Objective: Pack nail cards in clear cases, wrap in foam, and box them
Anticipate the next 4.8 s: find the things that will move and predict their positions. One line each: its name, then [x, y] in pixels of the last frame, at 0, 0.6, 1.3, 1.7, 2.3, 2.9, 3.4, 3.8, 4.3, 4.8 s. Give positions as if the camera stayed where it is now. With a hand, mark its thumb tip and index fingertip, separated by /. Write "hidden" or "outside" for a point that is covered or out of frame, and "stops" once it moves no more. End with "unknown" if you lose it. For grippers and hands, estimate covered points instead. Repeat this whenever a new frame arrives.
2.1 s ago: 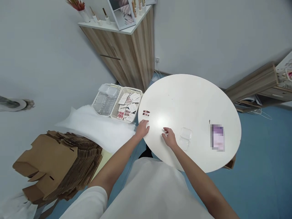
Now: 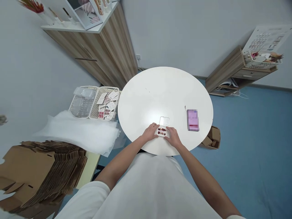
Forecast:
clear plastic case: [163, 125] [163, 125] [163, 125] [164, 127] [163, 128] [165, 127] [166, 130] [165, 128] [167, 128] [169, 130]
card of dark red nails: [162, 131] [163, 132] [163, 132] [163, 131] [162, 133] [165, 132] [166, 131] [165, 129] [167, 130] [169, 130]
left hand: [158, 137]/[160, 127] [159, 137]/[162, 128] [160, 137]/[160, 126] [159, 135]/[160, 131] [158, 132]/[158, 129] [160, 132]/[159, 129] [161, 130]/[160, 127] [160, 128]/[159, 126] [162, 130]/[162, 129] [164, 133]/[163, 130]
right hand: [165, 137]/[166, 128] [167, 138]/[167, 129] [167, 138]/[168, 128] [168, 136]/[169, 128] [169, 134]/[169, 129] [171, 126]/[171, 122] [172, 129]/[171, 126] [173, 130]/[172, 126] [173, 131]/[174, 128] [174, 133]/[175, 129]

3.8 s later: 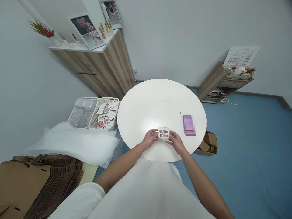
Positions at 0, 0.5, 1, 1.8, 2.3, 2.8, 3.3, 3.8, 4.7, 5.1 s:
clear plastic case: [164, 133] [166, 133] [167, 135] [140, 129] [125, 119] [125, 116] stops
card of dark red nails: [164, 134] [166, 135] [167, 135] [141, 129] [125, 120] [125, 117] stops
white foam sheet: [77, 142] [77, 142] [77, 142] [77, 142] [77, 142] [77, 142] [77, 142] [77, 142] [82, 141] [82, 141]
left hand: [159, 134]/[158, 131] [161, 135]/[160, 134] [163, 138]/[161, 136] [138, 134]/[136, 129] [123, 125]/[121, 119] [124, 123]/[122, 117] [124, 124]/[120, 118] [123, 130]/[120, 122] [96, 152]/[93, 148] [93, 151]/[92, 148]
right hand: [170, 134]/[169, 131] [171, 136]/[171, 133] [172, 137]/[173, 134] [145, 132]/[146, 127] [128, 122]/[131, 117] [128, 120]/[129, 116] [128, 120]/[131, 115] [130, 124]/[132, 120] [98, 149]/[95, 143] [95, 151]/[90, 148]

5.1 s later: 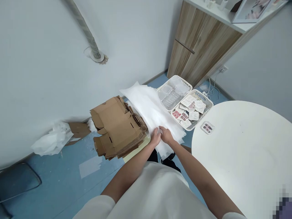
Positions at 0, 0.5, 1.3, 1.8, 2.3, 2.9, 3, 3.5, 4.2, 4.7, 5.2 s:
clear plastic case: [208, 128] [208, 128] [208, 128] [208, 128] [208, 128] [208, 128] [208, 128] [208, 128] [208, 128] [208, 129] [231, 163]
card of dark red nails: [208, 128] [208, 128] [208, 128] [208, 128] [208, 128] [208, 128] [208, 128] [208, 128] [208, 128] [208, 129] [231, 163]
white foam sheet: [151, 113] [151, 112] [153, 113] [207, 139] [235, 173] [232, 169] [234, 170] [236, 170] [240, 172] stops
left hand: [160, 134]/[158, 128] [158, 128]/[159, 129] [163, 131]/[158, 126] [196, 149]/[194, 143] [225, 171]/[221, 164] [225, 169]/[224, 160] [227, 174]/[230, 165] [222, 181]/[228, 172] [206, 138]/[205, 127] [204, 132]/[205, 126] [222, 164]/[227, 159]
right hand: [162, 134]/[158, 127] [162, 132]/[161, 126] [178, 124]/[175, 121] [232, 163]/[221, 159] [264, 198]/[255, 193] [233, 193]/[238, 184] [233, 192]/[238, 183] [235, 191]/[240, 183] [219, 151]/[221, 144] [212, 140]/[213, 133] [236, 179]/[237, 171]

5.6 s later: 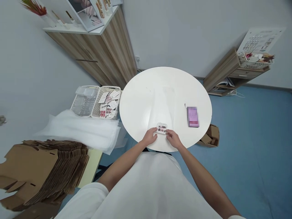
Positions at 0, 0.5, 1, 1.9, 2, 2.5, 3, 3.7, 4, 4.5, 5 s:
clear plastic case: [162, 128] [160, 131] [161, 130] [161, 130] [161, 130] [160, 130] [159, 132] [158, 134] [159, 134] stops
white foam sheet: [162, 117] [162, 117] [161, 117] [162, 114] [161, 114] [162, 114] [162, 114] [161, 117] [161, 117] [161, 119] [160, 124]
left hand: [156, 134]/[158, 129] [155, 138]/[157, 132] [155, 147]/[156, 137] [153, 131]/[154, 132] [153, 130]/[154, 131] [154, 130]/[155, 128] [156, 138]/[158, 133] [155, 137]/[157, 134] [155, 133]/[155, 130] [154, 135]/[156, 128] [155, 143]/[157, 135]
right hand: [167, 136]/[165, 131] [166, 140]/[164, 133] [164, 141]/[163, 142] [169, 134]/[169, 137] [169, 134]/[169, 136] [162, 139]/[162, 135] [161, 138]/[162, 135] [162, 134]/[163, 135] [163, 131]/[163, 130] [164, 135]/[165, 130] [160, 144]/[161, 138]

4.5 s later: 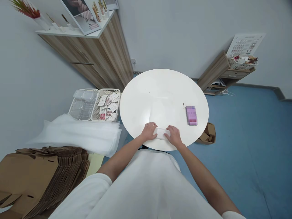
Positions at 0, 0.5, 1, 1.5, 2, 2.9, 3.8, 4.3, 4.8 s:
left hand: [157, 135]/[157, 128] [158, 143]/[159, 135] [155, 131]/[155, 129] [148, 128]/[148, 125] [156, 138]/[160, 130] [150, 124]/[148, 126] [156, 135]/[160, 128] [155, 135]/[160, 128] [160, 139]/[166, 131]
right hand: [166, 135]/[167, 129] [163, 143]/[163, 138] [166, 130]/[165, 131] [173, 129]/[174, 126] [164, 138]/[162, 131] [170, 126]/[169, 128] [166, 131]/[174, 126] [166, 126]/[168, 124] [170, 127]/[171, 128]

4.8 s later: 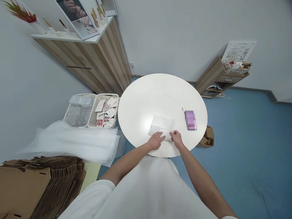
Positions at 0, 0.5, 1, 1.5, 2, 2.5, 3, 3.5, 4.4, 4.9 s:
white foam sheet: [162, 128] [160, 126] [159, 127] [155, 128] [157, 127] [157, 127] [158, 128] [157, 134] [157, 131] [156, 130]
left hand: [160, 145]/[166, 137] [160, 147]/[166, 137] [155, 143]/[154, 133] unknown
right hand: [170, 132]/[171, 133] [166, 135]/[165, 131] [164, 138]/[163, 130] [160, 139]/[160, 130] [159, 138]/[157, 131] [159, 132]/[159, 131] [162, 135]/[161, 130] [161, 146]/[158, 133] [161, 130]/[162, 127] [161, 134]/[158, 128]

